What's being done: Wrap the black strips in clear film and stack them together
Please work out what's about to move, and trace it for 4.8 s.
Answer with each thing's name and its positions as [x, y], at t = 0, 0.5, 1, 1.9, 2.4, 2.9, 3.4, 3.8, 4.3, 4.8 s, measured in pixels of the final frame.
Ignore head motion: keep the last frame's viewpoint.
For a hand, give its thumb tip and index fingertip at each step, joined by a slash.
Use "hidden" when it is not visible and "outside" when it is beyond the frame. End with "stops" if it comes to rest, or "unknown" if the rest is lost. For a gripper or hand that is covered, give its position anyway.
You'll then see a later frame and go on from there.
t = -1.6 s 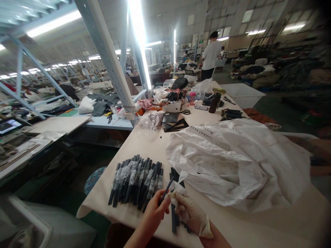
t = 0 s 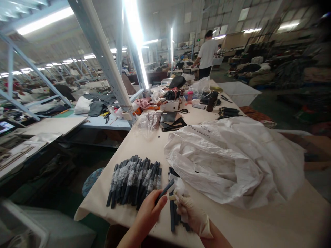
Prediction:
black strip: [162, 194] [147, 210] [145, 216] [169, 197] [155, 188] [159, 185] stops
black strip: hidden hidden hidden hidden hidden hidden hidden hidden [180, 205] [178, 193]
black strip: hidden hidden hidden hidden hidden hidden hidden hidden [172, 192] [168, 187]
clear film sleeve: [179, 187] [181, 184] [184, 184] [179, 180] [155, 190] [159, 183] stops
left hand: [165, 198]/[168, 195] [163, 206]/[162, 199] [164, 210]/[163, 205] [161, 205]/[160, 215] [150, 192]/[152, 200] [165, 186]/[163, 193] [174, 197]/[168, 187] [170, 199]/[170, 196] [165, 217]/[160, 208] [167, 202]/[167, 201]
right hand: [176, 192]/[175, 196] [178, 185]/[179, 193] [180, 187]/[180, 192] [173, 184]/[169, 186] [164, 182]/[159, 185] [170, 174]/[162, 177] [195, 190]/[195, 202] [205, 189]/[204, 193] [193, 180]/[189, 187] [174, 194]/[174, 205]

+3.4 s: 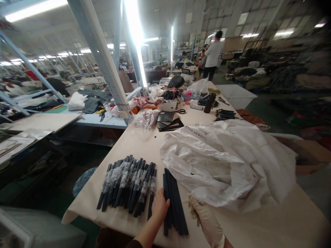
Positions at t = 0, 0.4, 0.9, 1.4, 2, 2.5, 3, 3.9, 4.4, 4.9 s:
black strip: hidden hidden [174, 211] [172, 199] [163, 202] [146, 197] stops
black strip: hidden hidden [169, 203] [163, 196] [153, 195] [121, 177] [153, 191] [153, 235] [164, 212] [140, 190]
left hand: [168, 200]/[163, 189] [164, 202]/[164, 199] [157, 224]/[152, 213] [160, 207]/[160, 206] [155, 211]/[153, 215] [126, 183]/[128, 183] [159, 201]/[157, 207] [144, 234]/[144, 237] [157, 215]/[152, 225] [140, 200]/[141, 205]
right hand: [190, 195]/[190, 207] [200, 194]/[199, 198] [188, 184]/[184, 191] [168, 200]/[167, 211] [168, 190]/[159, 200] unknown

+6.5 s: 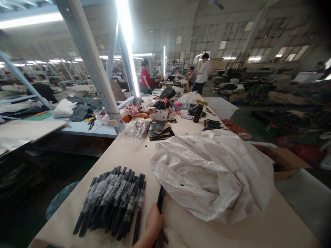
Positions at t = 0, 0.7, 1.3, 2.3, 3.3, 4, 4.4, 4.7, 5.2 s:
bunch of black strips: [160, 203] [153, 198] [150, 207] [131, 234] [128, 231] [134, 222] [131, 208] [136, 203] [155, 211]
black strip: hidden hidden hidden [151, 225] [154, 212] [152, 210] [142, 197] stops
clear film sleeve: hidden [181, 181] [162, 214] [167, 210] [161, 201] [148, 218] [143, 196] stops
left hand: [161, 215]/[159, 208] [156, 207]/[154, 208] [157, 203]/[156, 201] [137, 242]/[136, 241] [137, 233]/[136, 232] [144, 222]/[141, 229] [140, 208]/[139, 215] [144, 206]/[142, 214] [165, 204]/[161, 204]
right hand: [160, 228]/[159, 227] [185, 185]/[182, 192] [154, 225]/[152, 229] [165, 205]/[158, 209] [145, 228]/[137, 239] [150, 209]/[141, 215] [179, 173]/[177, 178] [175, 175]/[174, 179] [168, 198]/[161, 197]

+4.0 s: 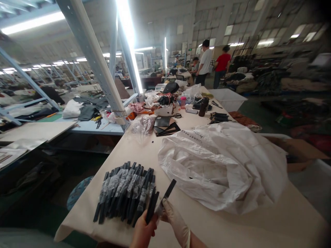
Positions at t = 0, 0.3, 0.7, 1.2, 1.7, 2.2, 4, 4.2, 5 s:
bunch of black strips: [151, 210] [146, 200] [152, 197] [169, 200] [159, 210] [149, 218] hidden hidden [162, 204]
black strip: [163, 200] [154, 189] [154, 189] [154, 189] [154, 189] hidden hidden hidden hidden
clear film sleeve: [160, 207] [154, 189] [154, 189] [154, 189] [154, 189] hidden hidden hidden hidden
clear film sleeve: hidden hidden hidden hidden hidden hidden hidden [181, 178] [175, 205]
left hand: [158, 211]/[156, 217] [153, 199]/[152, 205] [158, 196]/[156, 204] [178, 194]/[174, 194] [167, 216]/[164, 210] [157, 228]/[153, 227] unknown
right hand: [164, 199]/[156, 204] [188, 166]/[187, 171] [185, 168]/[184, 172] [181, 189]/[174, 188] [174, 207]/[169, 204] [168, 212]/[165, 213] [187, 160]/[185, 163] [185, 170]/[183, 176] [174, 197]/[175, 208]

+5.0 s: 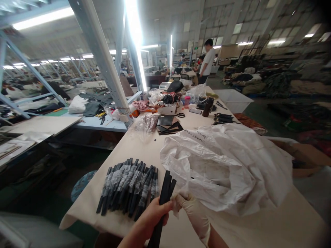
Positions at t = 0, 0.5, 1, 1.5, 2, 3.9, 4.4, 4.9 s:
bunch of black strips: [164, 200] [160, 210] [161, 211] [156, 202] [157, 206] [145, 191] [145, 183] [150, 188]
clear film sleeve: [176, 202] [173, 210] [174, 207] [179, 187] [183, 190] [159, 190] [159, 190] hidden
left hand: [174, 201]/[172, 207] [172, 218]/[167, 218] [170, 215]/[170, 216] [168, 206]/[163, 207] [161, 204]/[163, 211] [145, 197]/[145, 198] [142, 186]/[143, 185] unknown
right hand: [176, 194]/[176, 204] [172, 206]/[168, 198] [171, 205]/[167, 196] [179, 195]/[176, 189] [180, 193]/[177, 199] [170, 186]/[165, 186] unknown

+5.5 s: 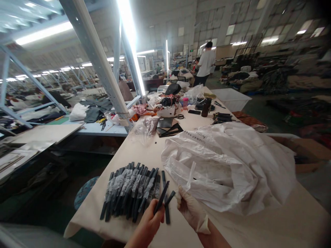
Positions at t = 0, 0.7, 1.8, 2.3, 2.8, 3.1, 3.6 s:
bunch of black strips: [161, 200] [154, 212] [162, 202] [148, 188] [147, 184] [164, 183] [171, 194]
black strip: [169, 200] [162, 219] [172, 196] [165, 187] stops
clear film sleeve: [186, 183] [181, 184] [177, 191] [165, 188] [165, 188] hidden hidden
left hand: [165, 203]/[163, 210] [158, 213]/[162, 225] [165, 205]/[164, 213] [147, 193]/[147, 195] [145, 187]/[146, 188] [167, 185]/[167, 187] [182, 196]/[179, 195]
right hand: [179, 188]/[179, 193] [168, 203]/[168, 212] [166, 194]/[156, 196] [182, 177]/[178, 177] [193, 156]/[191, 158] [180, 176]/[181, 177] [186, 190]/[178, 194]

